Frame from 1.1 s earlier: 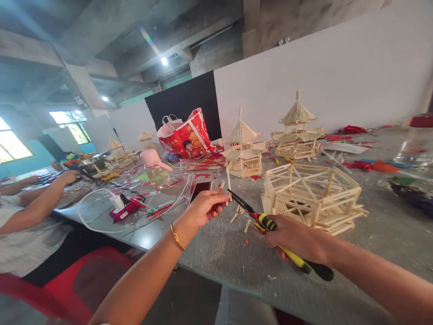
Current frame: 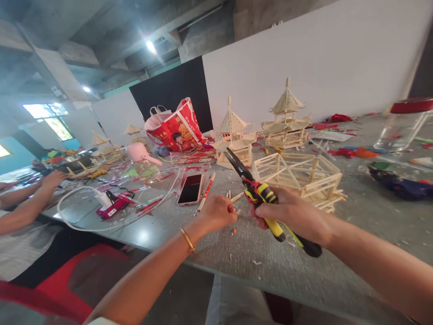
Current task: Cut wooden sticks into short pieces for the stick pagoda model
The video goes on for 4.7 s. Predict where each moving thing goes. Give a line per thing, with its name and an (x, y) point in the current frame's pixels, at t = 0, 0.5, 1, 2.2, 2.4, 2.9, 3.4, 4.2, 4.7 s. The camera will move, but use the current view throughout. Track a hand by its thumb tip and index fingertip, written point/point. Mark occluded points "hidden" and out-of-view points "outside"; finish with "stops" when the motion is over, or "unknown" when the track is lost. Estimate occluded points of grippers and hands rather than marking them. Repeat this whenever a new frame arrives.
yellow and black pliers: (267, 198) (248, 212) (247, 218) (261, 197) (259, 198) (254, 204) stops
long wooden stick: (236, 198) (225, 205) (225, 205) (225, 205) (231, 202) (236, 194) (228, 192) (233, 194) (232, 194)
left hand: (234, 214)/(232, 217) (198, 197)/(196, 203) (202, 201)/(202, 205) (223, 204)/(222, 204) (222, 206)/(221, 208) (240, 207)/(235, 214) (242, 207)/(236, 214) (244, 209)/(239, 215) (244, 208)/(240, 216)
right hand: (257, 212)/(253, 209) (253, 226)/(244, 220) (252, 230)/(241, 223) (252, 210)/(249, 206) (252, 211)/(250, 209) (240, 215)/(242, 214) (238, 218)/(244, 221) stops

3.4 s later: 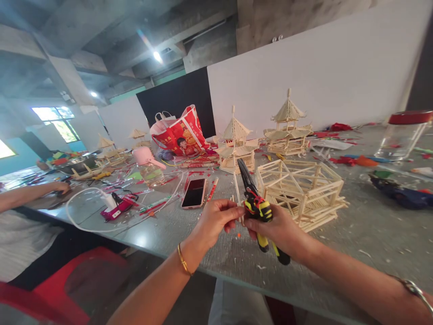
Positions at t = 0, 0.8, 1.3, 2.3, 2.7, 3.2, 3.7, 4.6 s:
yellow and black pliers: (258, 208) (260, 205) (259, 205) (260, 207) (249, 221) (252, 221) stops
long wooden stick: (237, 192) (242, 194) (242, 194) (227, 189) (215, 179) (220, 179) (222, 181) (230, 181)
left hand: (247, 210)/(241, 216) (249, 211)/(244, 218) (250, 210)/(245, 218) (229, 207)/(225, 213) (214, 200)/(212, 206) (218, 201)/(214, 207) (218, 201)/(216, 207) (215, 197)/(217, 203)
right hand: (244, 221)/(249, 224) (244, 220)/(251, 224) (245, 221)/(251, 225) (250, 217)/(251, 216) (251, 229)/(250, 226) (253, 229)/(248, 227) stops

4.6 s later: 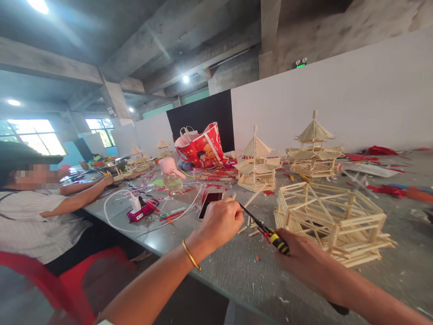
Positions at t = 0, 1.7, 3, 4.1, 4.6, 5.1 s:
yellow and black pliers: (275, 238) (266, 240) (272, 251) (275, 255) (277, 252) (285, 257)
long wooden stick: (254, 197) (243, 202) (254, 209) stops
left hand: (237, 212)/(238, 217) (231, 212)/(230, 218) (238, 222)/(235, 227) (240, 217)/(239, 224) (239, 219)/(239, 225) (242, 227)/(242, 234)
right hand: (280, 250)/(274, 251) (270, 257)/(268, 253) (275, 275)/(274, 274) (280, 279)/(267, 275) (283, 278)/(280, 276) (292, 286)/(291, 284)

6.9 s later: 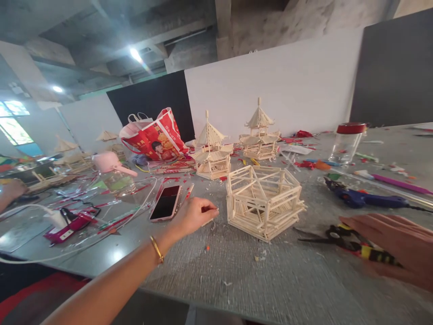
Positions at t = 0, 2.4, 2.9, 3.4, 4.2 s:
long wooden stick: hidden hidden hidden (219, 235) (195, 241)
left hand: (219, 213)/(216, 215) (223, 205)/(228, 207) (220, 207)/(218, 209) (198, 232)/(200, 233) (179, 245)/(183, 265)

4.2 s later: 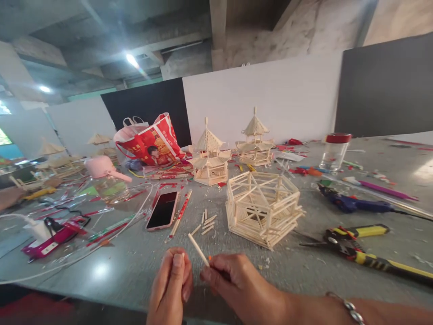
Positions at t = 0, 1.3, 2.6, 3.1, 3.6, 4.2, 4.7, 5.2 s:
long wooden stick: (199, 250) (201, 239) (197, 241) (203, 232) (206, 228) (206, 227) (207, 223) (207, 221)
left hand: (183, 255)/(187, 277) (211, 253)/(215, 255) unknown
right hand: (203, 273)/(214, 294) (209, 263)/(213, 283) (202, 263)/(212, 284) (211, 262)/(211, 274) (213, 249)/(210, 267) (215, 249)/(214, 269) (215, 250)/(214, 265) (213, 250)/(216, 272)

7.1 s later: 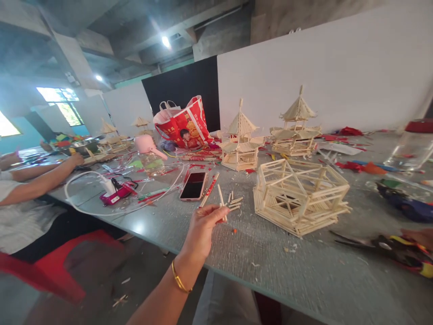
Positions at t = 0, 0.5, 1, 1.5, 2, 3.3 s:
yellow and black pliers: hidden hidden (274, 233) (268, 232) (251, 219) (258, 233)
long wooden stick: (221, 200) (222, 201) (223, 201) (222, 202) (208, 181) hidden
left hand: (227, 209)/(229, 217) (228, 209)/(229, 215) (228, 214)/(228, 221) (220, 209)/(223, 219) (211, 199)/(215, 207) (222, 205)/(219, 214)

